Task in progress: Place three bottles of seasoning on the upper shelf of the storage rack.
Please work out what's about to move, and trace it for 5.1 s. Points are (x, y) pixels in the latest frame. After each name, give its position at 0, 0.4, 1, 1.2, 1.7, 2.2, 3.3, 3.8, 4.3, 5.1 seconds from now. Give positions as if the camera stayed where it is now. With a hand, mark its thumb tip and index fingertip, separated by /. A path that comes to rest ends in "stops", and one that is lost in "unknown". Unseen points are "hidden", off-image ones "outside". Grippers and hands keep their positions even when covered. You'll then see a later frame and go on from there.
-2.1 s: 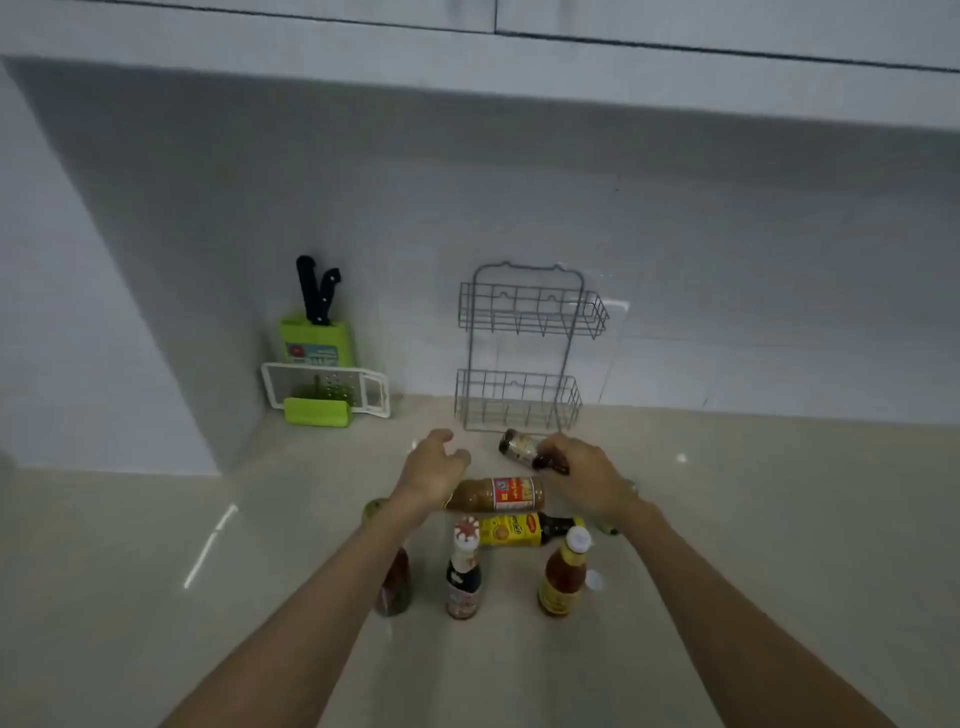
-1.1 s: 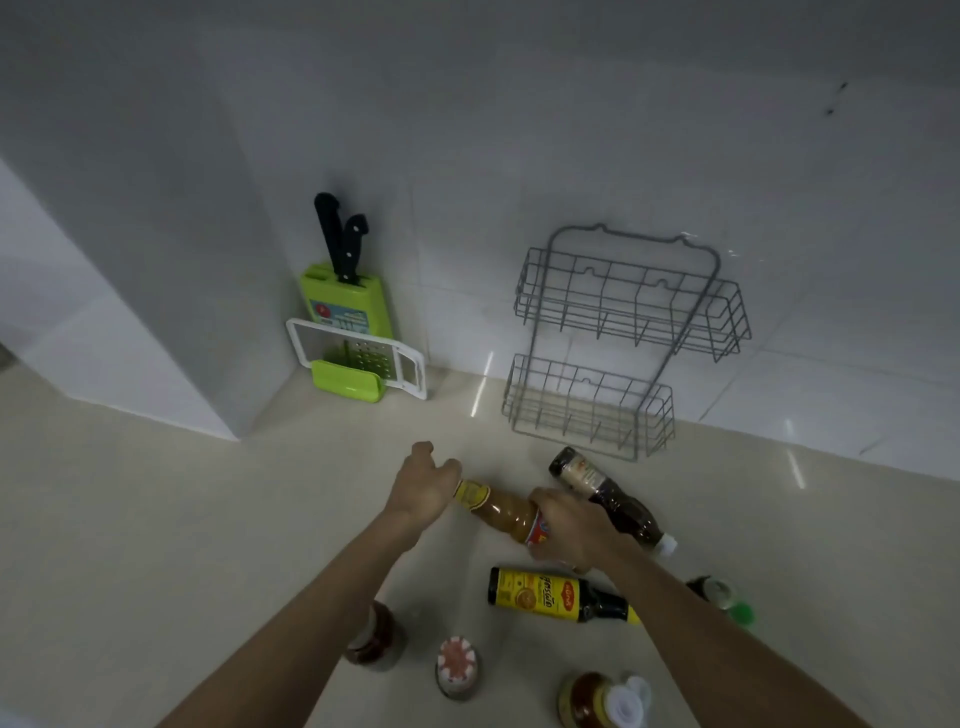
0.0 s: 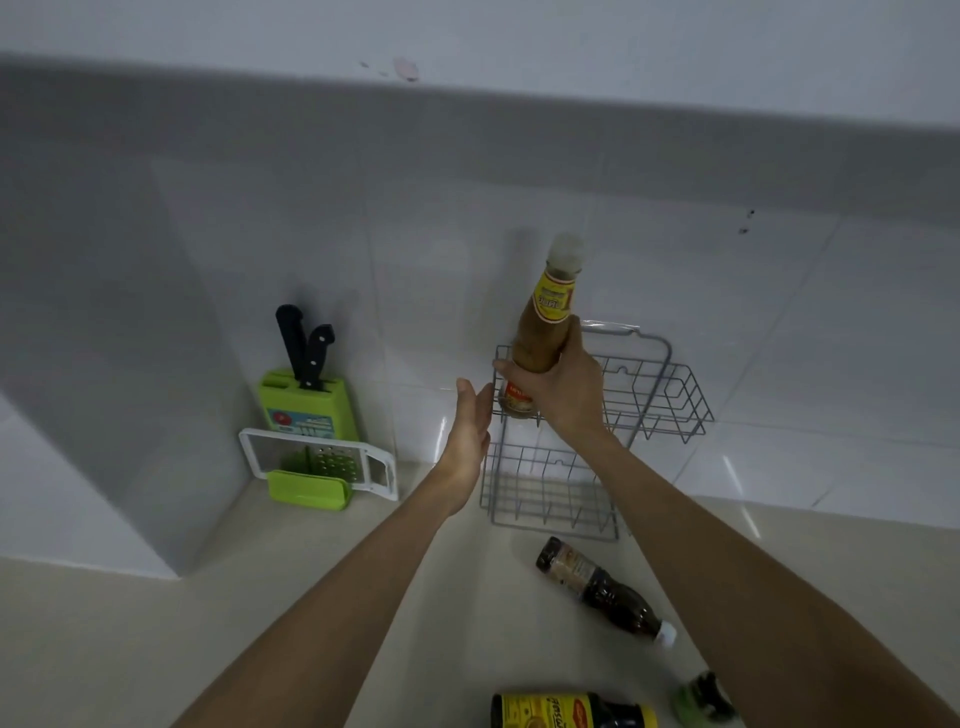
tall tan sauce bottle with red and yellow labels: (540, 333) (524, 336) stops
dark brown sauce bottle with white cap: (602, 590) (602, 590) (595, 585) (597, 589) (599, 562) (650, 344) (568, 358) stops
Maggi bottle with yellow label and cap: (567, 711) (567, 711) (567, 711) (567, 711) (567, 711) (567, 711) (567, 711) (567, 711) (561, 718) (699, 387)
left hand: (462, 380)/(488, 384) (459, 383)/(491, 384) (543, 572)/(553, 542) (555, 586)/(562, 556) (529, 547)/(520, 503) (527, 376)/(485, 333) (520, 369)/(503, 343) (518, 460)/(478, 414) (529, 668)/(527, 633) (494, 412)/(476, 390)
right hand: (493, 363)/(542, 333) (480, 361)/(533, 337) (609, 611)/(624, 571) (615, 631)/(621, 578) (619, 580)/(627, 541) (671, 300)/(700, 296) (549, 350)/(576, 331) (597, 467)/(601, 437) outside/(617, 710) (741, 347)/(738, 329)

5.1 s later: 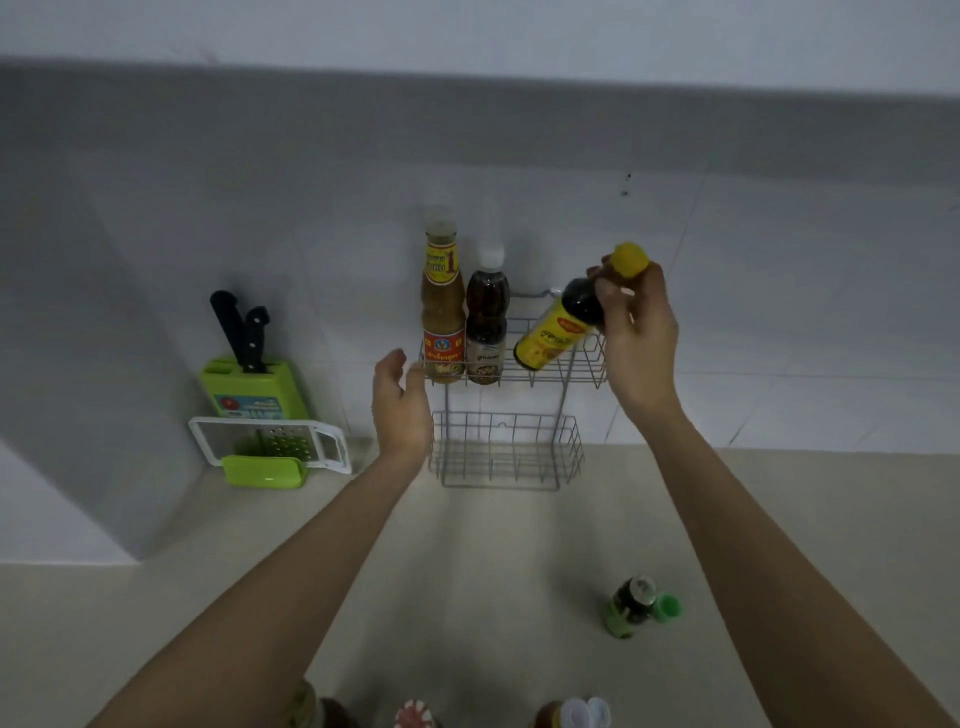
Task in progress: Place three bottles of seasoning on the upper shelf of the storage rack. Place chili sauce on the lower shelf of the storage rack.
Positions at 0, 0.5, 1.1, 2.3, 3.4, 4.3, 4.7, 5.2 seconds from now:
Maggi bottle with yellow label and cap: (569, 318) (522, 321) stops
red chili sauce bottle with gold cap: (324, 711) (324, 711) (324, 711) (287, 725) (396, 596) (387, 591) (392, 580) (404, 529)
left hand: (414, 365)/(400, 349) (435, 313)/(426, 304) (446, 321)/(425, 303) (340, 692)/(326, 662) (415, 592)/(431, 569) (415, 586)/(428, 568) (431, 573)/(430, 560) (434, 527)/(432, 525)
right hand: (605, 283)/(603, 269) (527, 281)/(529, 278) (503, 334)/(541, 294) (293, 693)/(270, 643) (443, 512)/(386, 485) (390, 502)/(422, 469) (425, 466)/(445, 453) (414, 446)/(443, 447)

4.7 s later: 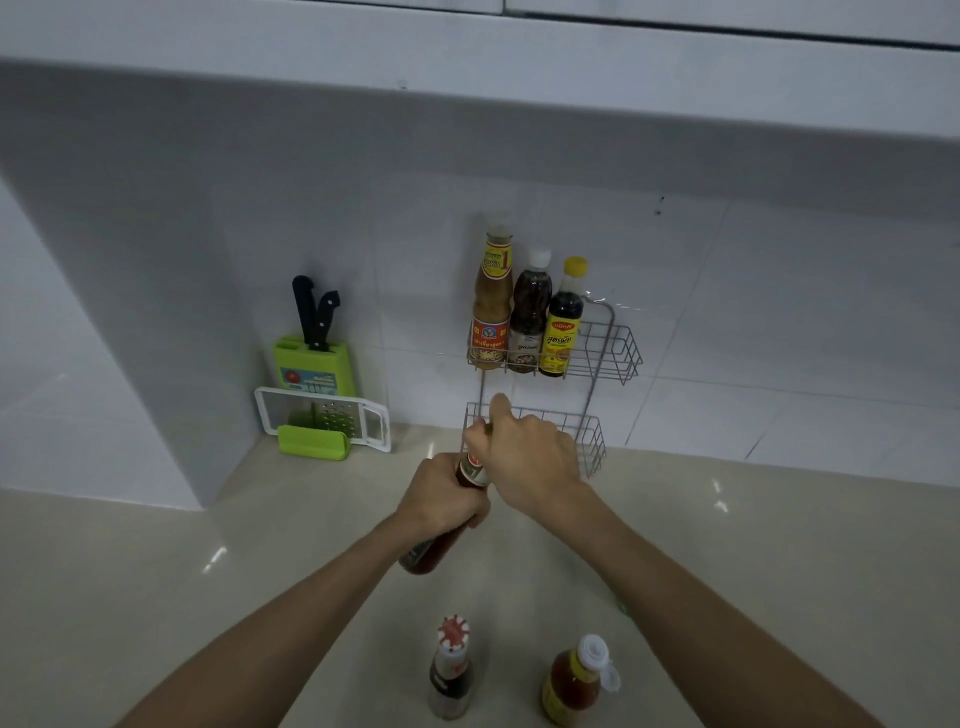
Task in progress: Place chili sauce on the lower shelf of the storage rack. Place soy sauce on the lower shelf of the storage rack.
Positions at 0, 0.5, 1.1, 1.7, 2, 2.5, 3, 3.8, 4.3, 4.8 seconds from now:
red chili sauce bottle with gold cap: (447, 510) (459, 471) (477, 424) (496, 405) (489, 412) (483, 418) stops
soy sauce bottle with red and white cap: (451, 669) (451, 669) (451, 669) hidden hidden hidden hidden (453, 663) (448, 623) (465, 609)
left hand: (474, 518)/(474, 507) (479, 481)/(477, 479) (489, 505)/(478, 463) (460, 465)/(453, 416) (462, 468)/(466, 430) (462, 468)/(468, 428) (464, 469)/(469, 426) (457, 712)/(473, 634) (478, 641)/(476, 636) (492, 634)/(500, 625)
right hand: (479, 421)/(495, 416) (472, 403)/(493, 411) (466, 375)/(483, 366) (475, 420)/(493, 391) (472, 427)/(490, 406) (466, 421)/(485, 405) (465, 417)/(482, 409) (427, 628)/(449, 598) (484, 567)/(457, 539) (479, 535)/(487, 505)

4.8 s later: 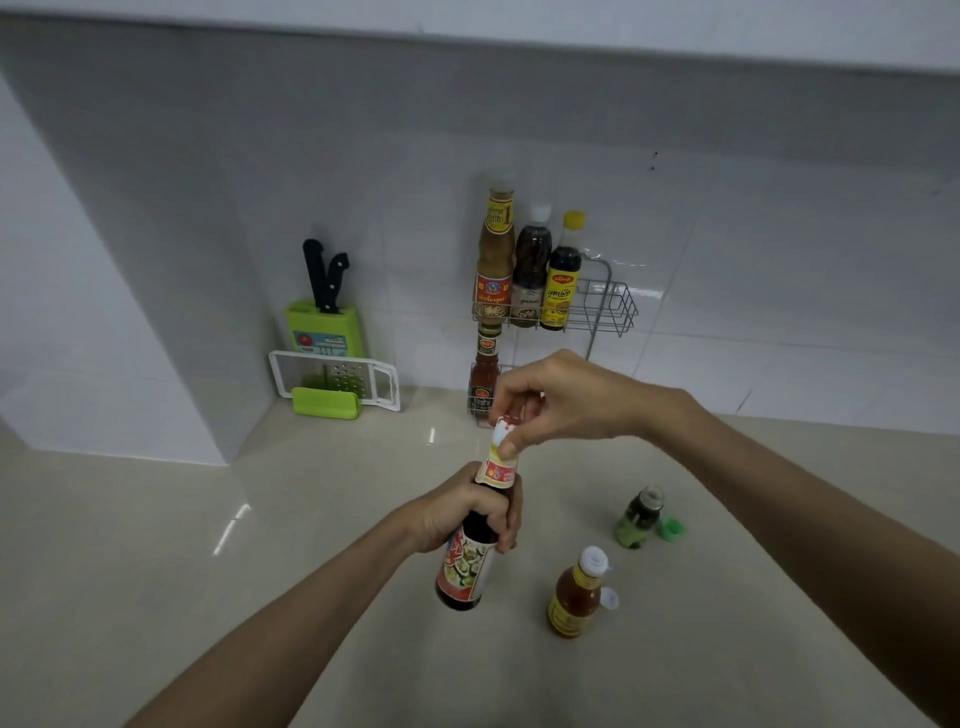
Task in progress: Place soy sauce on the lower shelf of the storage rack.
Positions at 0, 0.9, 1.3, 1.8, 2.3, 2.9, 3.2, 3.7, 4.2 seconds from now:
soy sauce bottle with red and white cap: (480, 521) (478, 484) (480, 484) (521, 430) (527, 400) (518, 364) (513, 372) stops
left hand: (505, 531)/(512, 526) (511, 477)/(499, 479) (514, 483)/(505, 487) (524, 500)/(513, 460) (519, 465)/(507, 420) (489, 399)/(467, 361) (485, 410)/(481, 369) (487, 404)/(480, 363) (531, 562)/(546, 508)
right hand: (493, 445)/(498, 424) (517, 388)/(535, 403) (513, 389)/(532, 408) (513, 353)/(526, 368) (516, 390)/(529, 377) (508, 369)/(518, 362) (502, 369)/(515, 361) (507, 386)/(524, 359) (614, 551)/(583, 527)

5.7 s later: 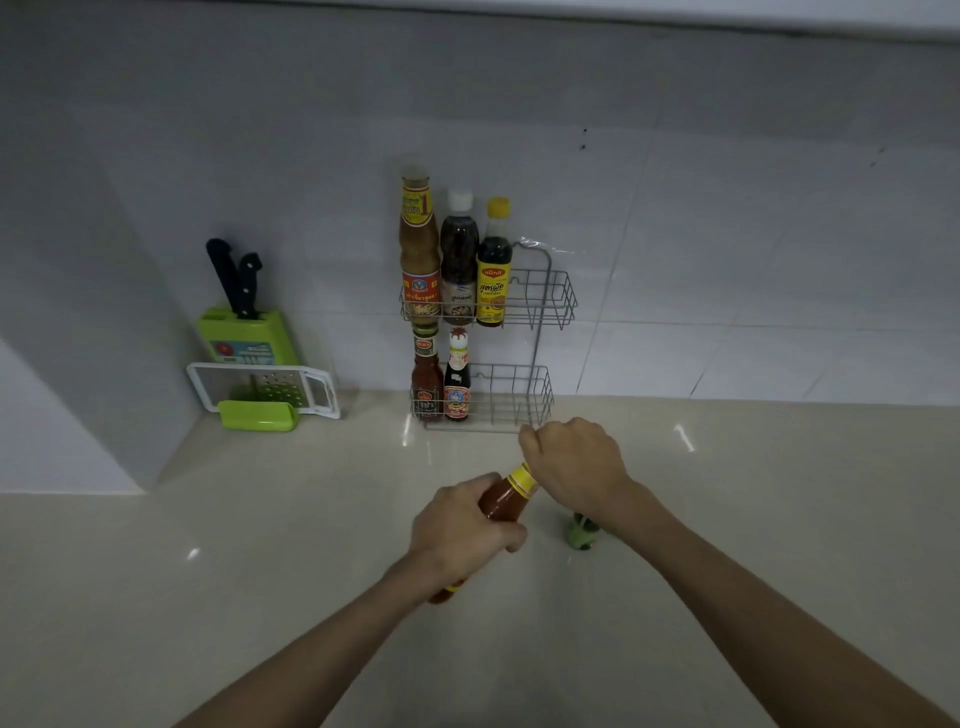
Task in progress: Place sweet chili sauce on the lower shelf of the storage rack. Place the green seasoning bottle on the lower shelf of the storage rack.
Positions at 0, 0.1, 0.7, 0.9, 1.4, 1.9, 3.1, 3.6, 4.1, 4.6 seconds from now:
sweet chili sauce bottle with yellow label: (485, 527) (480, 537) (457, 539) (465, 518) (494, 466) (509, 400) (485, 380) stops
white bottle cap: hidden hidden hidden hidden (514, 379) (536, 346) (489, 346) stops
small green-labelled seasoning bottle: (582, 530) (582, 530) (582, 530) (582, 530) (582, 530) (582, 530) (582, 530) (582, 530) (587, 517) (560, 484)
green bottle cap: (618, 526) (618, 526) (618, 526) (618, 526) (618, 526) (618, 526) (618, 526) (618, 526) (623, 506) (594, 469)
left hand: (515, 550)/(501, 528) (510, 558)/(509, 534) (474, 553)/(501, 537) (496, 532)/(486, 511) (500, 533)/(498, 494) (498, 469)/(474, 407) (463, 419)/(448, 367) (534, 495)/(528, 447) (598, 535)/(596, 510) (574, 506)/(581, 483)
right hand: (527, 437)/(525, 419) (506, 438)/(524, 456) (499, 434)/(522, 459) (500, 434)/(515, 438) (483, 381)/(507, 401) (507, 382)/(518, 371) (479, 379)/(491, 369) (636, 497)/(607, 465) (622, 522)/(614, 493) (601, 480)/(585, 453)

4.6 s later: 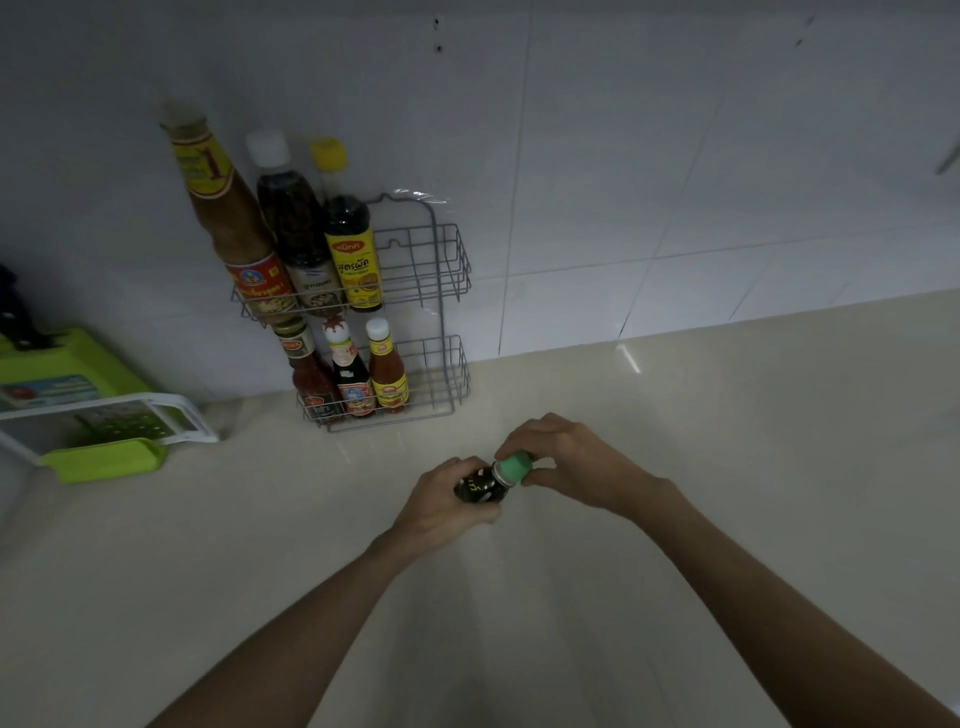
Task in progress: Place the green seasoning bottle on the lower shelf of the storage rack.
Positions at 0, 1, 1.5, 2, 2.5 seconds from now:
small green-labelled seasoning bottle: (480, 486) (466, 521) (465, 493) (446, 461) (428, 393)
green bottle cap: (513, 468) (499, 478) (485, 449) (451, 400) (437, 349)
left hand: (496, 513)/(502, 484) (488, 538)/(501, 511) (494, 512)/(478, 487) (462, 529)/(466, 496) (436, 453)/(399, 400)
right hand: (522, 480)/(500, 452) (486, 503)/(468, 460) (462, 446)/(482, 453) (450, 387)/(440, 394) (422, 397)/(438, 369)

